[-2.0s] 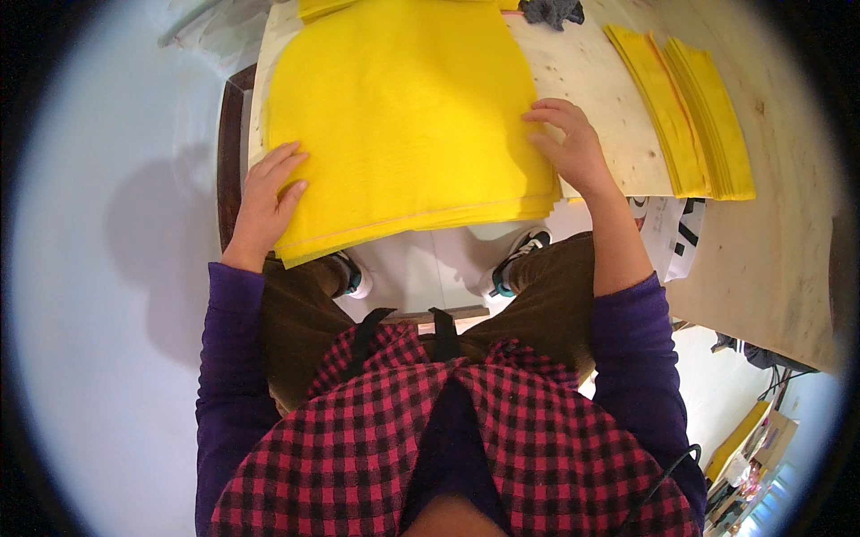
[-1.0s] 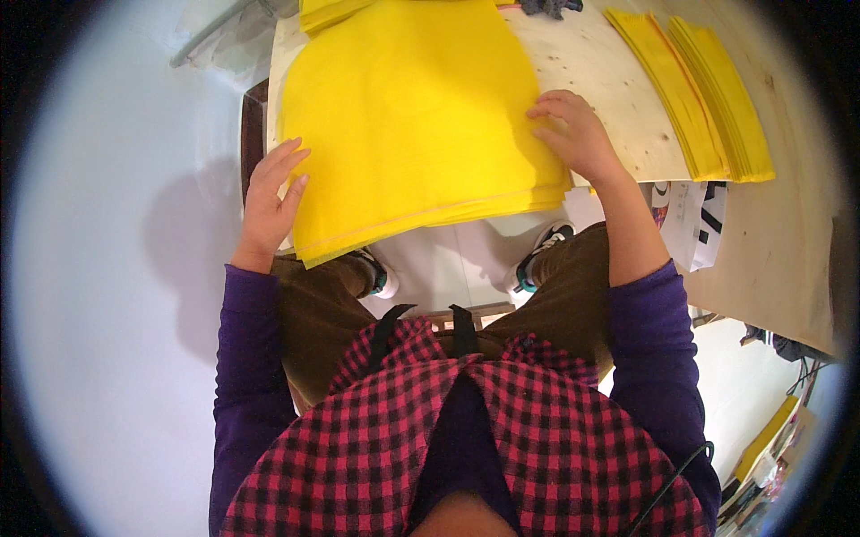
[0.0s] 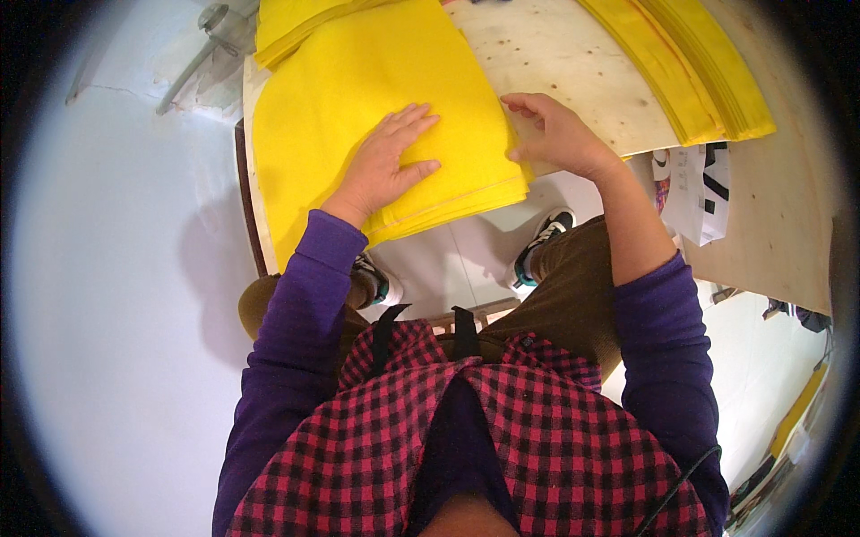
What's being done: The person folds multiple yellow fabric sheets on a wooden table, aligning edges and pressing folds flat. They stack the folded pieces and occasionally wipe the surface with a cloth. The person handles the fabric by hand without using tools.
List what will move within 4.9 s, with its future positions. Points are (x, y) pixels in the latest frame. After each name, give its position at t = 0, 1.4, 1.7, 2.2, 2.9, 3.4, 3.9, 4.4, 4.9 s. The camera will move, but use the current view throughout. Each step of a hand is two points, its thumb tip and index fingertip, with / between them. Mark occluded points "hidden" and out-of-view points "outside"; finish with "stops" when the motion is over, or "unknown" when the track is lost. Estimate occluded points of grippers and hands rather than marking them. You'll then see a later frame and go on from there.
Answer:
yellow fabric sheets: (379, 114) (376, 118) (374, 116) (367, 113) (359, 107) (357, 119) (365, 122) stops
dark gray wiping cloth: outside outside outside outside outside (619, 100) (570, 143) (562, 138) (576, 111)
right hand: (511, 154)/(504, 101) (502, 132)/(486, 97) (472, 105)/(473, 93) (523, 37)/(525, 44) outside outside/(631, 12) (551, 83)/(558, 79) (539, 83)/(536, 66) (509, 140)/(509, 130)

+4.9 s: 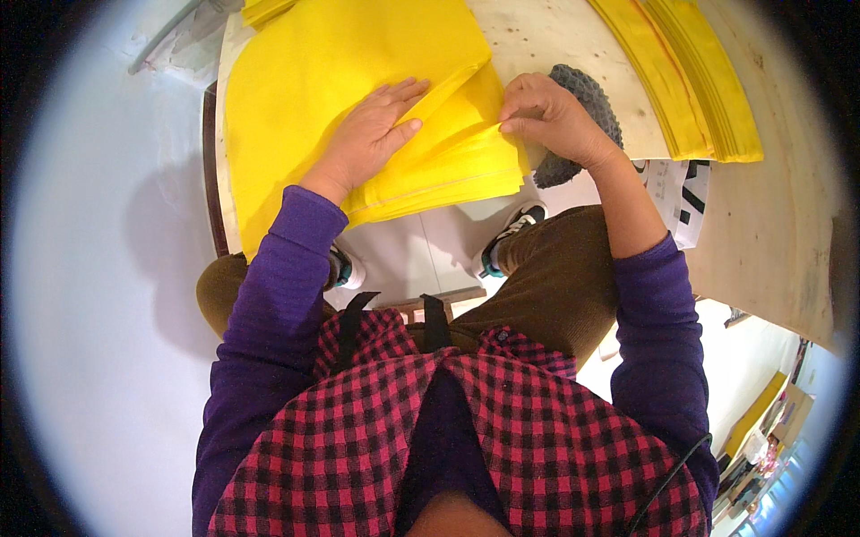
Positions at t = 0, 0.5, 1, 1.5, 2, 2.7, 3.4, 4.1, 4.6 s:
left hand: (420, 122)/(426, 89) (429, 152)/(434, 91) (411, 137)/(424, 91) (414, 143)/(434, 93) (425, 156)/(436, 94) (405, 141)/(428, 92) (431, 160)/(437, 94) (405, 141)/(426, 88) (407, 138)/(428, 86)
right hand: (506, 129)/(508, 119) (484, 85)/(497, 78) (517, 137)/(511, 117) (499, 123)/(504, 113) (481, 92)/(493, 89) (509, 145)/(503, 130) (497, 106)/(496, 96) (505, 95)/(502, 83) (510, 139)/(506, 127)

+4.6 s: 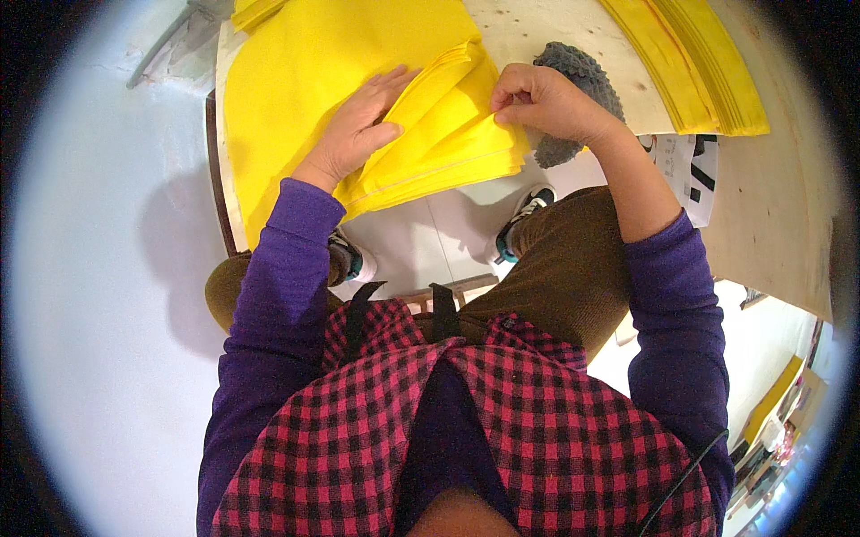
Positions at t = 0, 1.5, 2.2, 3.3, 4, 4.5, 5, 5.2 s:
dark gray wiping cloth: (583, 86) (583, 86) (583, 86) (583, 86) (571, 103) (580, 84) stops
left hand: (399, 127)/(417, 74) (402, 129)/(422, 78) (402, 130)/(420, 77) (415, 135)/(430, 79) (409, 133)/(426, 81) (424, 141)/(435, 82) (429, 133)/(433, 77) (423, 123)/(432, 78)
right hand: (505, 120)/(501, 109) (499, 97)/(503, 95) (499, 93)/(501, 92) (500, 57)/(488, 45) (586, 73)/(578, 56) (496, 92)/(480, 30) (500, 115)/(468, 82) (499, 101)/(472, 89)

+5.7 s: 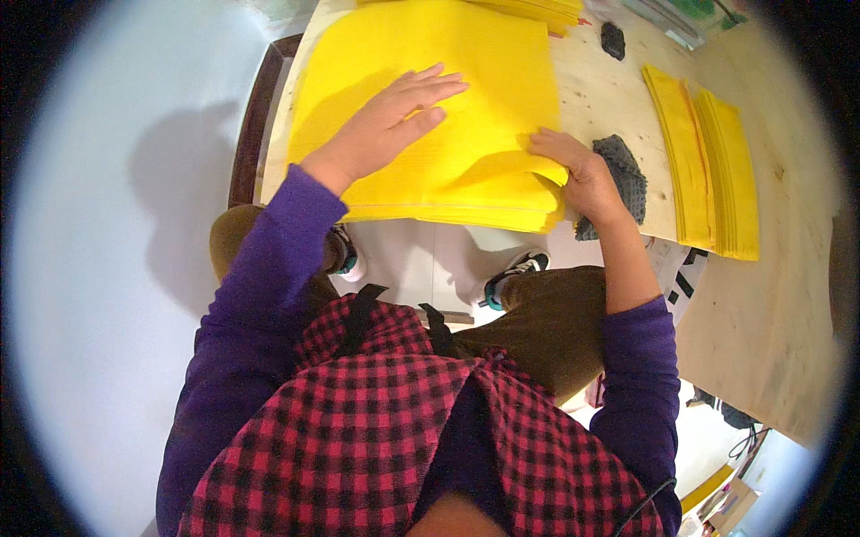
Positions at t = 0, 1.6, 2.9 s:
yellow fabric sheets: (427, 107) (430, 97) (444, 99)
dark gray wiping cloth: (621, 181) (606, 190) (622, 185)
left hand: (441, 117)/(459, 87) (462, 138)/(463, 145) (471, 136)/(472, 140)
right hand: (546, 174)/(534, 148) (620, 157)/(623, 159) (516, 110)/(529, 104)

